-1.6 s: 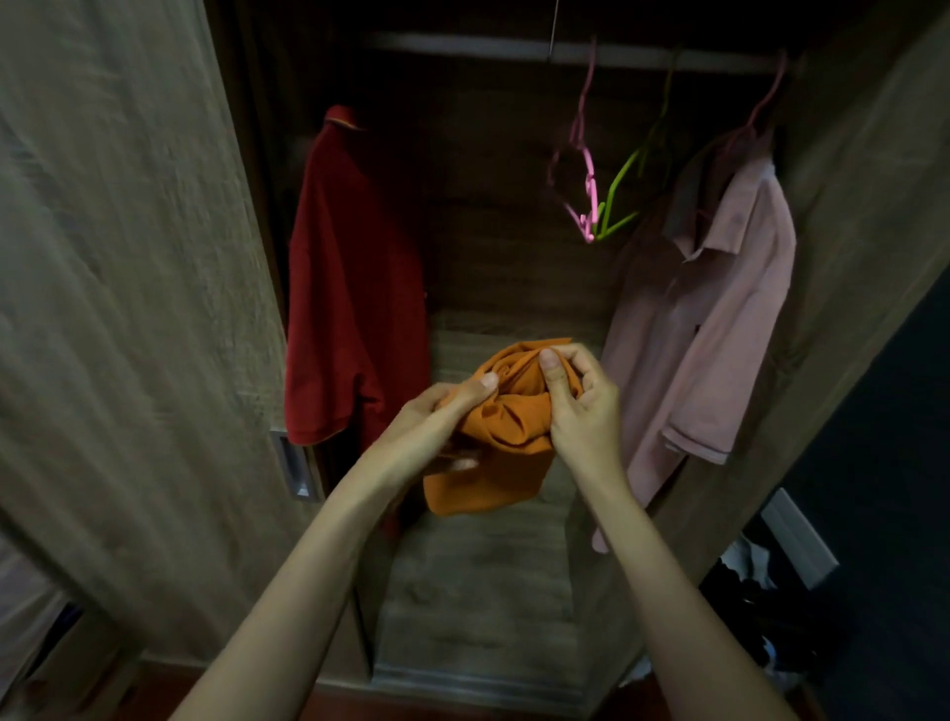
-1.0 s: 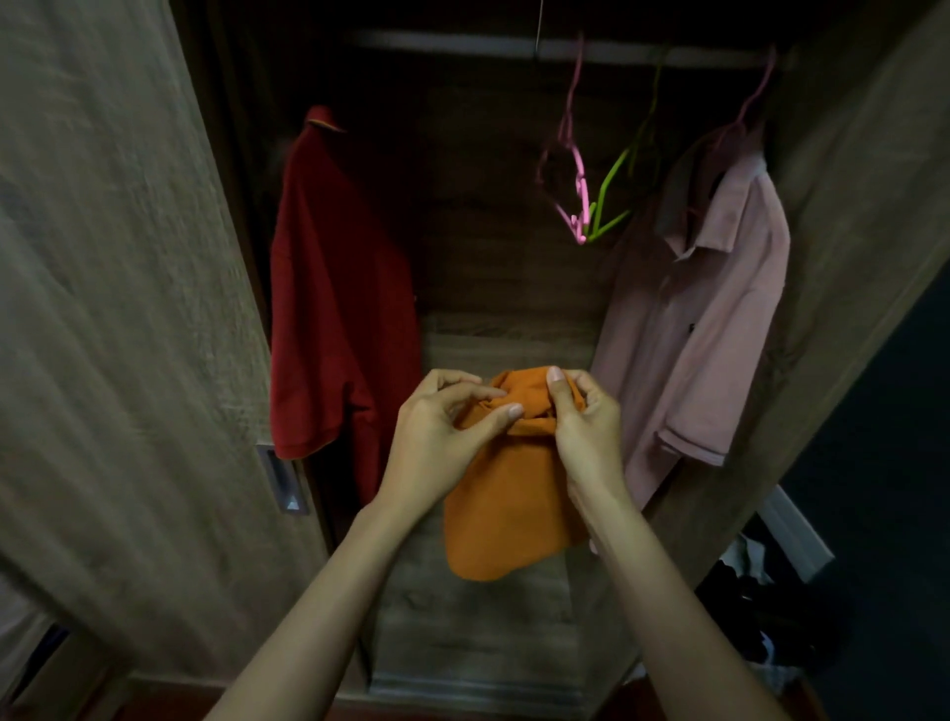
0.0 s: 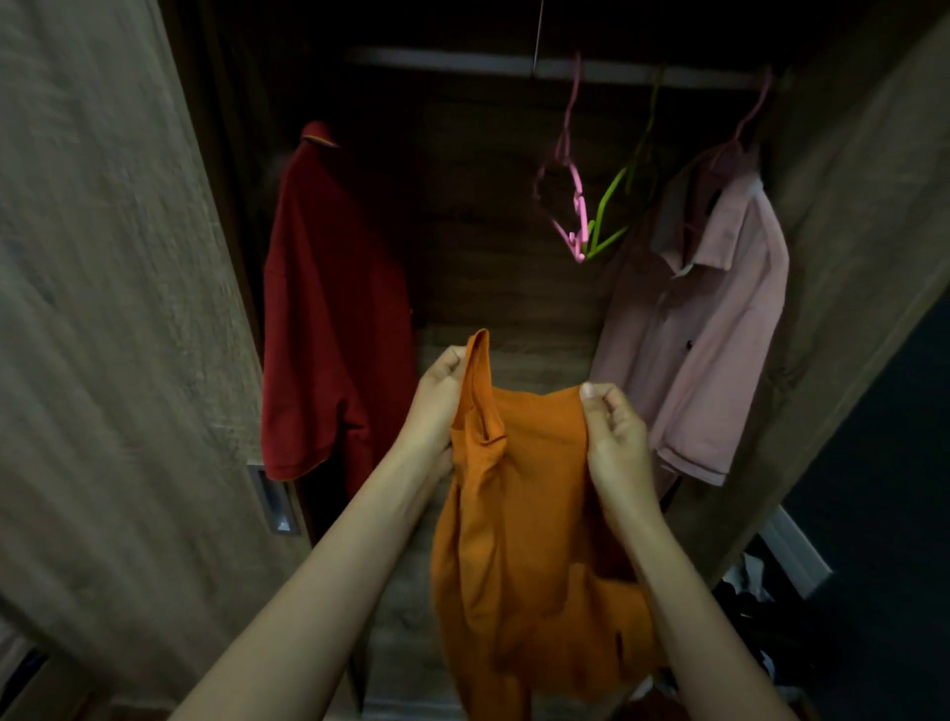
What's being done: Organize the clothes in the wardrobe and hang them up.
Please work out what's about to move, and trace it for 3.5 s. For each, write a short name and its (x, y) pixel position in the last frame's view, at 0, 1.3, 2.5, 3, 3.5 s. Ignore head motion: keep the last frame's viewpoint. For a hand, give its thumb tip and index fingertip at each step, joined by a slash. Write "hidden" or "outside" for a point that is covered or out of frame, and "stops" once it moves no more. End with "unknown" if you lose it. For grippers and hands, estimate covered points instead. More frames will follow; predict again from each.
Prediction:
orange T-shirt: (531, 543) (535, 491) (511, 455) (392, 412) (409, 375)
pink plastic hanger: (566, 186) (566, 186) (566, 186) (564, 166) (564, 176)
left hand: (478, 355)/(479, 370) (541, 347)/(532, 373) (406, 353)/(433, 277) (399, 305)/(411, 237) (389, 294)/(400, 227)
right hand: (589, 386)/(572, 407) (621, 332)/(613, 340) (630, 335)/(616, 337) (604, 73)/(565, 86) (558, 185)/(579, 178)

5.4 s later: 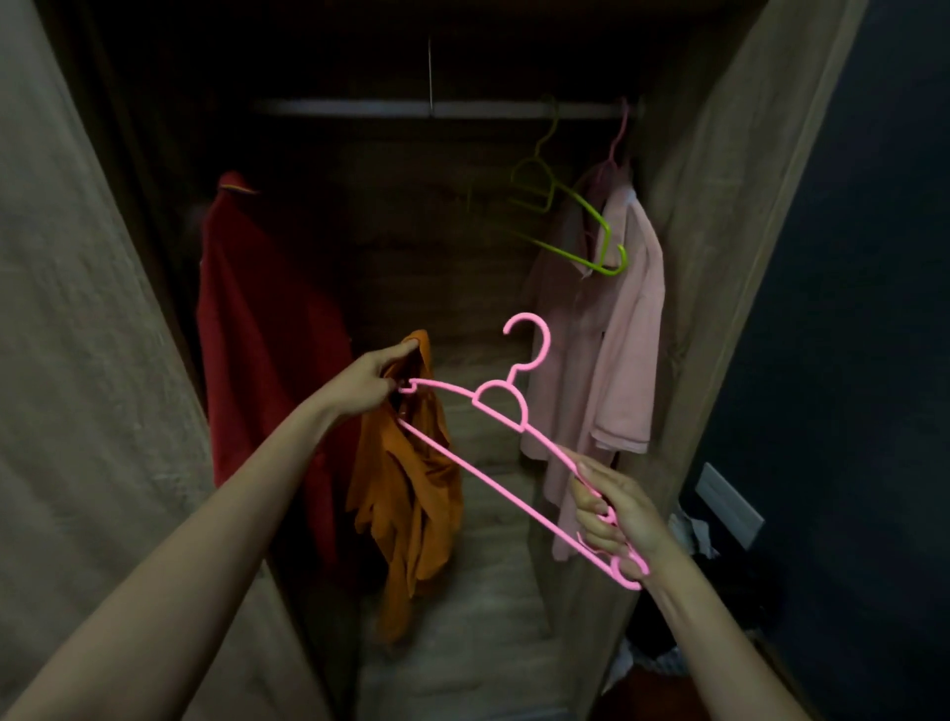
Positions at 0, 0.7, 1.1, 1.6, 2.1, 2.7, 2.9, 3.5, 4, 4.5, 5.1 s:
orange T-shirt: (407, 483) (464, 499) (438, 486) (424, 463) (448, 498) (501, 502) (491, 499) (485, 496) (495, 503) (498, 501) (390, 440)
pink plastic hanger: (502, 424) (522, 375) (510, 330) (501, 299) (437, 328) (470, 324) (482, 332) (519, 341) (513, 333) (506, 342) (427, 283)
left hand: (384, 390)/(410, 343) (459, 344)/(466, 306) (442, 319)/(448, 308) (428, 295)/(434, 282) (376, 331)/(385, 316) (408, 335)/(415, 324) (417, 333)/(426, 323) (396, 319)/(408, 312) (408, 320)/(414, 323) (410, 321)/(419, 322) (287, 268)/(285, 226)
right hand: (575, 472)/(544, 460) (599, 443)/(565, 415) (623, 372)/(619, 353) (452, 459)/(459, 416) (607, 410)/(603, 415) (610, 370)/(631, 334) (620, 372)/(616, 360) (601, 374)/(592, 374) (601, 376)/(596, 360) (593, 369)/(577, 395) (483, 345)/(471, 354)

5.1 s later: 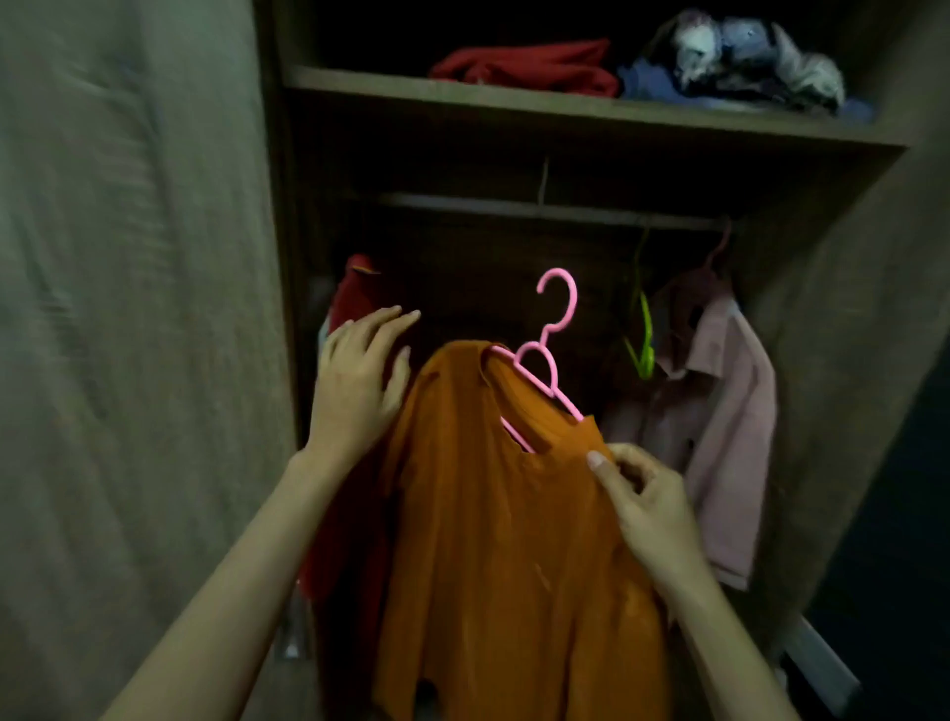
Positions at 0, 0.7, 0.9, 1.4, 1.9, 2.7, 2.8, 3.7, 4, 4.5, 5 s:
orange T-shirt: (512, 557) (431, 441) (432, 434) (433, 445) (448, 436) stops
pink plastic hanger: (536, 379) (457, 276) (460, 252) (459, 260) stops
red polo shirt with white trim: (527, 68) (527, 68) (527, 68) (527, 68) (527, 68) (527, 68) (522, 67) (527, 52) outside (560, 197) (548, 515)
left hand: (403, 351)/(407, 311) (303, 318)/(246, 248) (296, 316)/(245, 251) (299, 316)/(251, 251) (306, 317)/(250, 251) (491, 47)/(470, 2) (496, 59)/(481, 32) (498, 90)/outside outside (518, 64)/(511, 33) (534, 432)/(528, 408)
right hand: (592, 452)/(578, 460) (455, 323)/(449, 328) (453, 291)/(449, 297) (448, 306)/(453, 305) (447, 330)/(476, 303) (566, 24)/(589, 2) (555, 43)/(574, 23) (573, 73)/outside outside outside/(662, 42) (604, 408)/(602, 415)

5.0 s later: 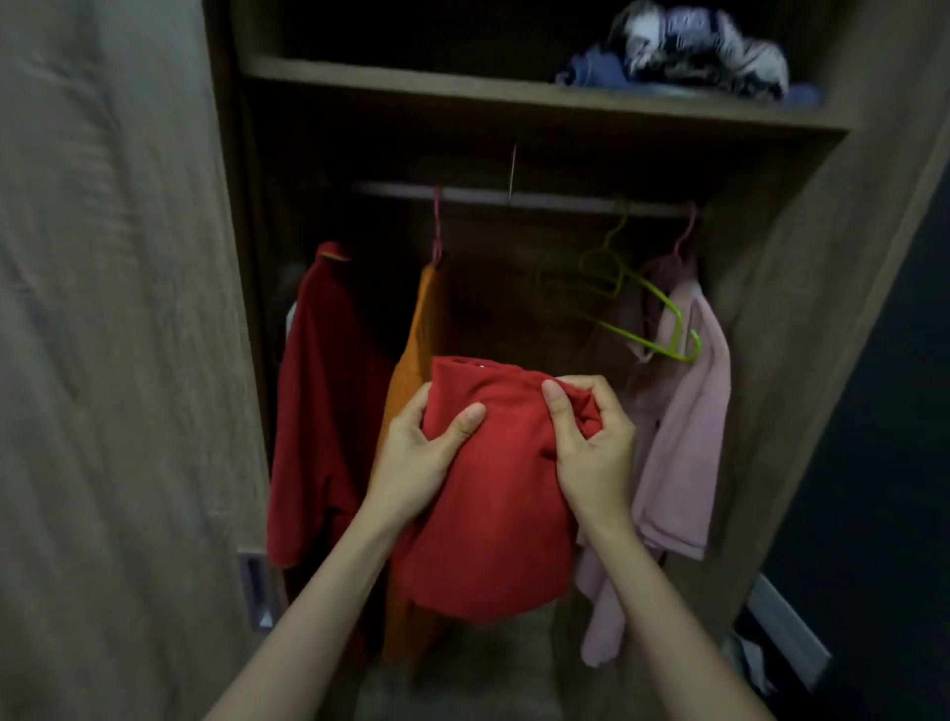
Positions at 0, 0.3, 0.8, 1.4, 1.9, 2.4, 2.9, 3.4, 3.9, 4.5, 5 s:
red polo shirt with white trim: (497, 488) (488, 520) (473, 555) (482, 552) (498, 567) (495, 583) (555, 582) (560, 627) (515, 560) (556, 608) (536, 590)
left hand: (483, 408)/(480, 386) (469, 450)/(475, 429) (461, 485)/(469, 462) (444, 490)/(455, 490) (431, 515)/(434, 498) (456, 514)/(456, 512) (530, 504)/(520, 525) (527, 455)/(535, 464) (502, 413)/(524, 431) (502, 453)/(516, 449) (523, 393)/(525, 420)
right hand: (551, 385)/(550, 392) (535, 440)/(532, 435) (496, 496)/(499, 481) (560, 463)/(561, 482) (604, 420)/(598, 437) (562, 436)/(556, 444) (572, 438)/(573, 449) (598, 439)/(586, 459) (566, 448)/(561, 460) (588, 425)/(584, 444) (616, 431)/(615, 439)

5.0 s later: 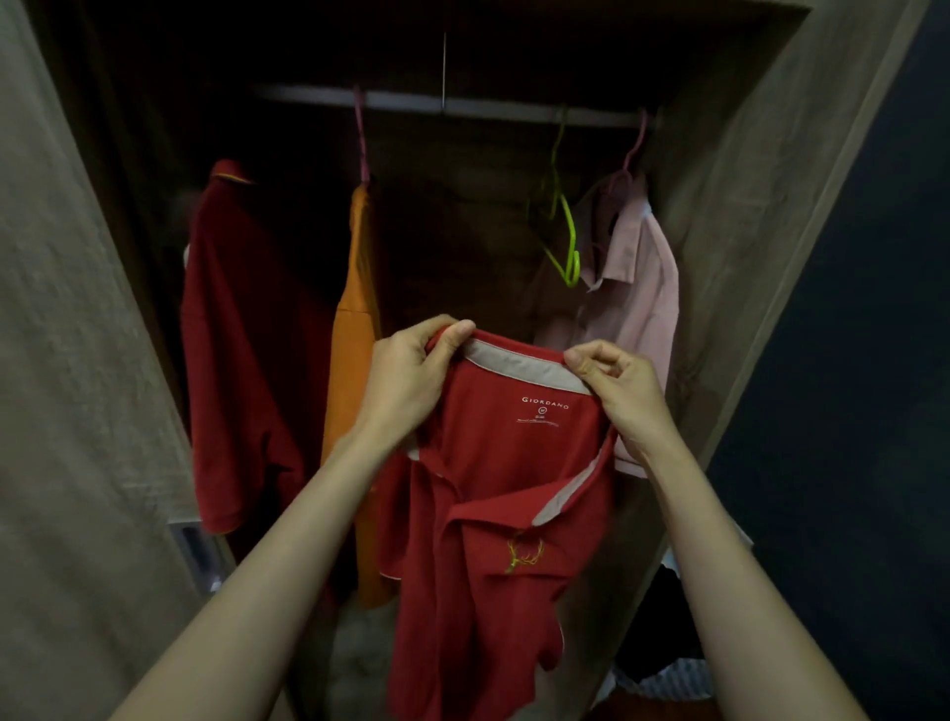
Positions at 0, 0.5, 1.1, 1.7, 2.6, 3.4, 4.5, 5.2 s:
red polo shirt with white trim: (490, 520) (445, 475) (411, 436) (427, 421) (433, 451) (485, 481) (449, 462) (464, 470)
green plastic hanger: (558, 223) (558, 223) (552, 198) (562, 209) (591, 396) (552, 365) (524, 309) (472, 320)
left hand: (466, 321)/(469, 350) (430, 263)/(423, 317) (407, 247)/(394, 304) (413, 236)/(412, 285) (455, 270)/(456, 297) (523, 287)/(514, 307) (481, 257)/(478, 254) (414, 288)/(432, 262)
right hand: (565, 355)/(565, 363) (598, 229)/(585, 232) (561, 187)/(518, 192) (576, 214)/(536, 230) (689, 444)/(721, 497) (620, 402)/(649, 450) (535, 431)/(545, 428) (622, 389)/(615, 386)

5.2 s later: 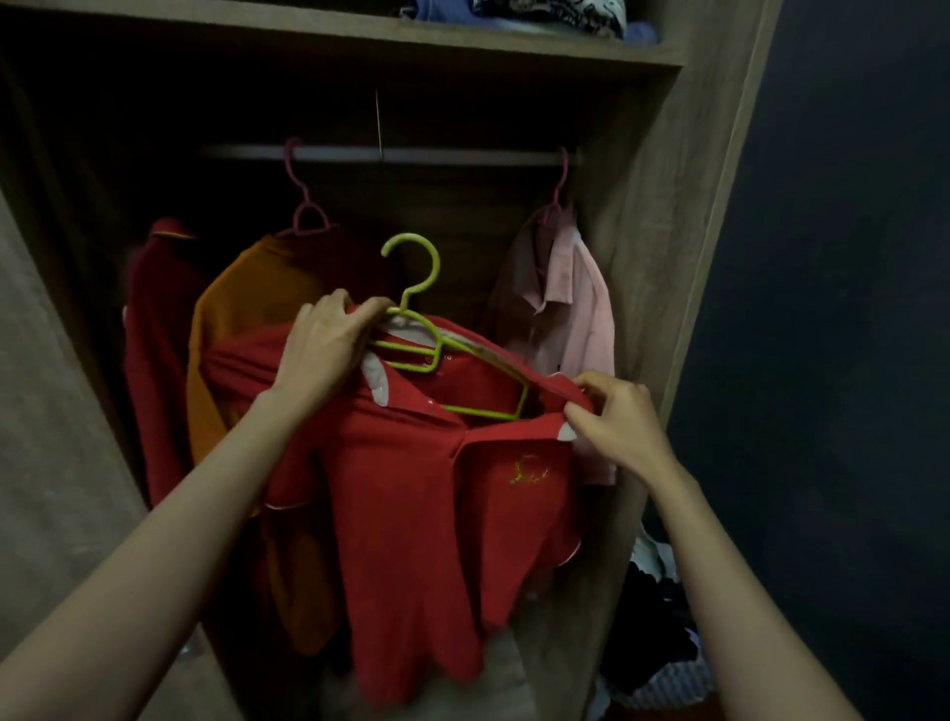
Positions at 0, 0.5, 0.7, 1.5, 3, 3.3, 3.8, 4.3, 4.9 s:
red polo shirt with white trim: (423, 498) (442, 511) (463, 518) (486, 525) (390, 417) (376, 396) (386, 386) (401, 393) (349, 379)
green plastic hanger: (416, 354) (448, 362) (456, 363) (463, 354) (335, 226) (320, 206) (318, 202) (312, 206) (237, 220)
left hand: (363, 327)/(379, 301) (418, 329)/(427, 316) (420, 332)/(428, 315) (406, 329)/(417, 318) (109, 347)/outside (111, 345)/(1, 276) (114, 353)/(10, 284) (114, 353)/(10, 285) (67, 466)/outside
right hand: (564, 405)/(557, 403) (524, 372)/(537, 386) (528, 359)/(537, 377) (564, 381)/(552, 348) (377, 290)/(382, 294) (359, 263)/(364, 269) (355, 253)/(362, 263) (372, 275)/(381, 265) (169, 584)/(220, 531)

